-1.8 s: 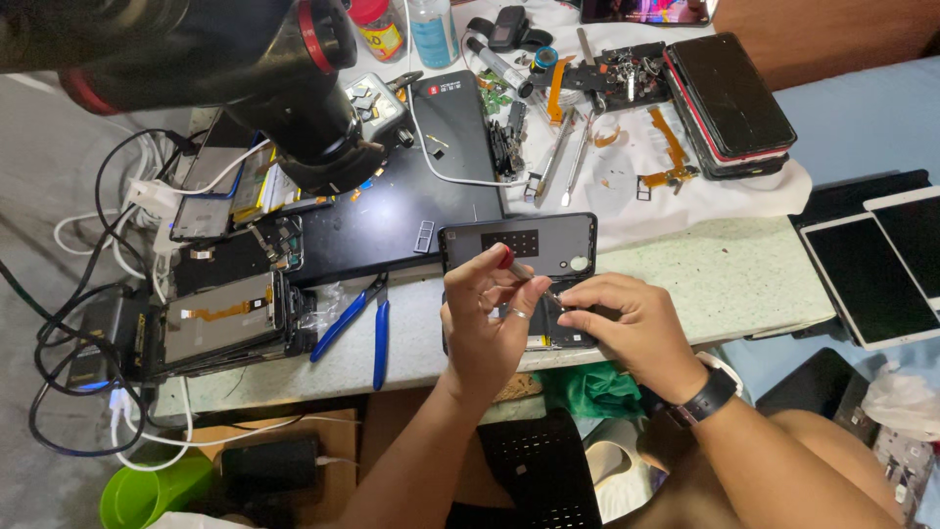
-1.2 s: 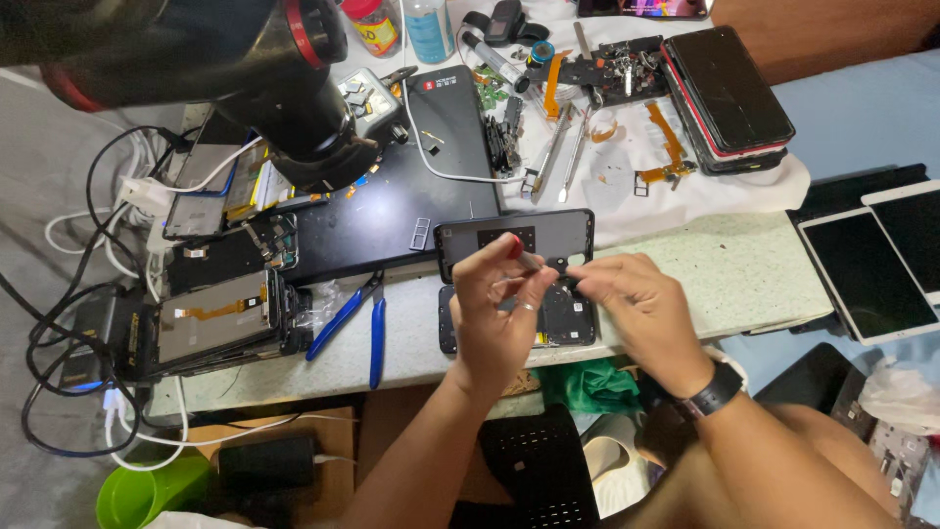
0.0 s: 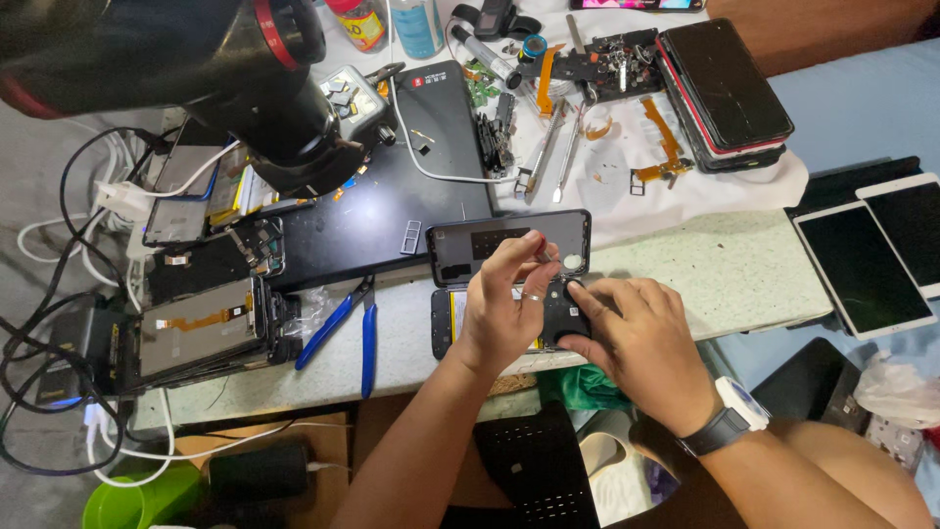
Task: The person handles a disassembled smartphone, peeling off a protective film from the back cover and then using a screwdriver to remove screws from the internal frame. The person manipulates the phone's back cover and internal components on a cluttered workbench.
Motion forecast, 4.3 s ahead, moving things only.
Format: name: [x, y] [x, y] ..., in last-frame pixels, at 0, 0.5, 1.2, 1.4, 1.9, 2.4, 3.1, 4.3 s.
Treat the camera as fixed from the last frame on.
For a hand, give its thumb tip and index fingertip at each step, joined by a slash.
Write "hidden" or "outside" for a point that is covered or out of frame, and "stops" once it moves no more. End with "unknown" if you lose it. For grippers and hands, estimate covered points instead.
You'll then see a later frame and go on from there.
small screwdriver with red cap: [548, 259] [562, 263] [564, 265] [563, 265] [569, 269] [573, 268] [548, 265] [557, 270]
left hand: [552, 267]/[531, 235] [566, 268]/[558, 238] [563, 272]/[555, 246] [562, 271]/[556, 244] [566, 277]/[569, 241] [567, 280]/[581, 240] [554, 271]/[554, 237] [555, 281]/[557, 242]
right hand: [567, 348]/[570, 287] [566, 348]/[579, 294] [569, 348]/[580, 296] [569, 348]/[580, 298] [568, 349]/[581, 298] [567, 352]/[580, 299] [549, 341]/[564, 281] [564, 317]/[569, 290]

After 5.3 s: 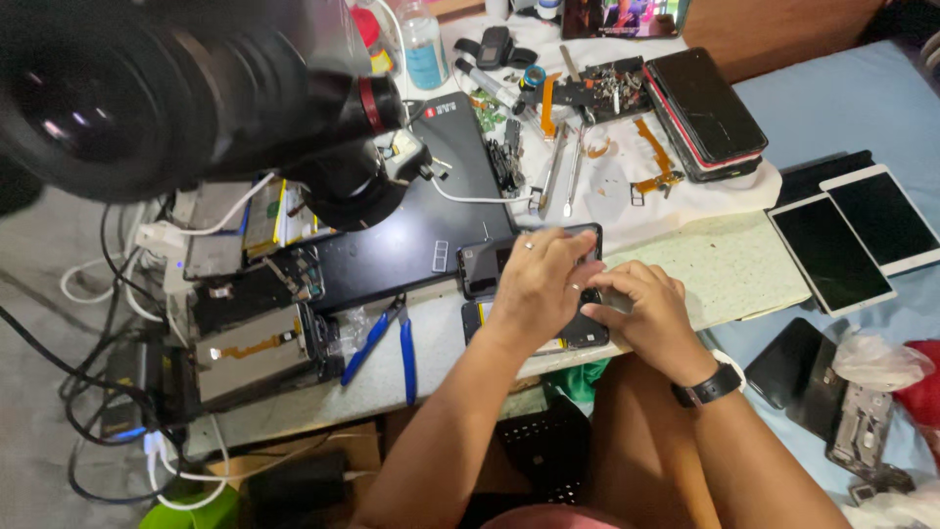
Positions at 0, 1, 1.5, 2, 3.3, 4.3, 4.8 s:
small screwdriver with red cap: [583, 263] [585, 266] [559, 256] [548, 254] [584, 271] [611, 291] hidden
left hand: [591, 267]/[587, 241] [595, 266]/[588, 239] [566, 250]/[538, 229] [557, 245]/[519, 229] [579, 261]/[576, 237] [595, 304]/[612, 275] [607, 312]/[621, 283]
right hand: [586, 311]/[593, 285] [585, 310]/[591, 283] [584, 310]/[587, 281] [602, 287]/[604, 276] [592, 318]/[599, 292] [601, 337]/[604, 299] [600, 335]/[608, 293]

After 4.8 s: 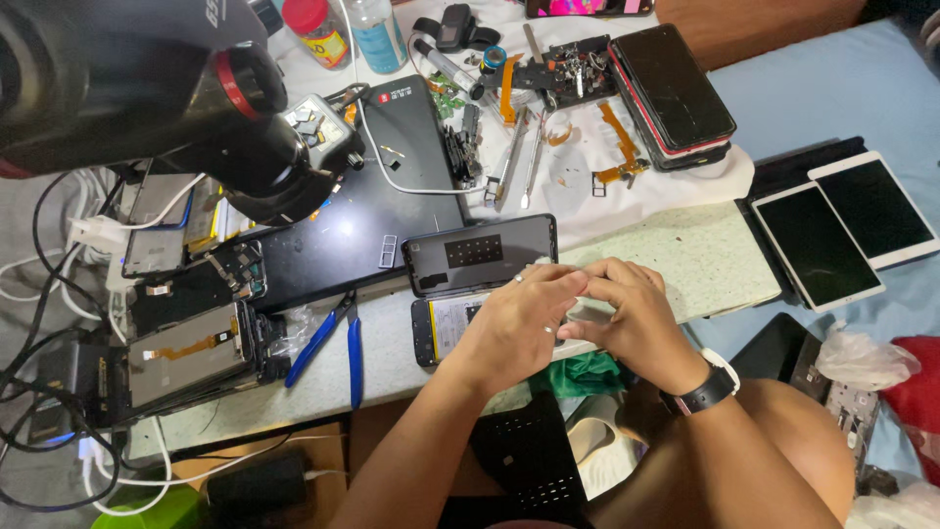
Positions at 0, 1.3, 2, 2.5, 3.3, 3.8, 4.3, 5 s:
small screwdriver with red cap: hidden hidden hidden hidden [537, 287] [523, 278] [489, 284] [530, 310]
left hand: [563, 311]/[574, 280] [574, 309]/[580, 277] [572, 295]/[570, 271] [565, 297]/[562, 270] [558, 281]/[526, 262] [530, 277]/[495, 253] [498, 287]/[452, 264] [530, 309]/[517, 289]
right hand: [561, 335]/[570, 291] [564, 332]/[570, 297] [566, 313]/[568, 297] [564, 311]/[567, 295] [562, 316]/[565, 301] [572, 301]/[566, 291] [553, 317]/[541, 301] [576, 346]/[572, 314]

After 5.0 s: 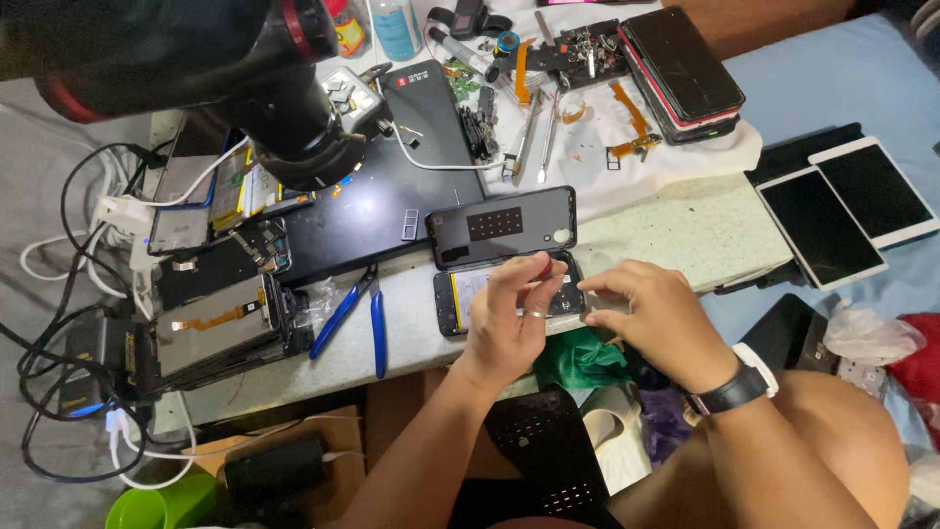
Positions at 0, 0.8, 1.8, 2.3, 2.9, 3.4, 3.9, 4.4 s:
small screwdriver with red cap: [552, 279] hidden [589, 287] [575, 275] [580, 274] [606, 286] stops
left hand: [552, 280]/[541, 258] [570, 301]/[593, 268] [577, 294]/[596, 263] [575, 278]/[579, 249] [573, 275]/[575, 251] [574, 303]/[603, 268] [595, 313]/[620, 285] [597, 306]/[612, 279]

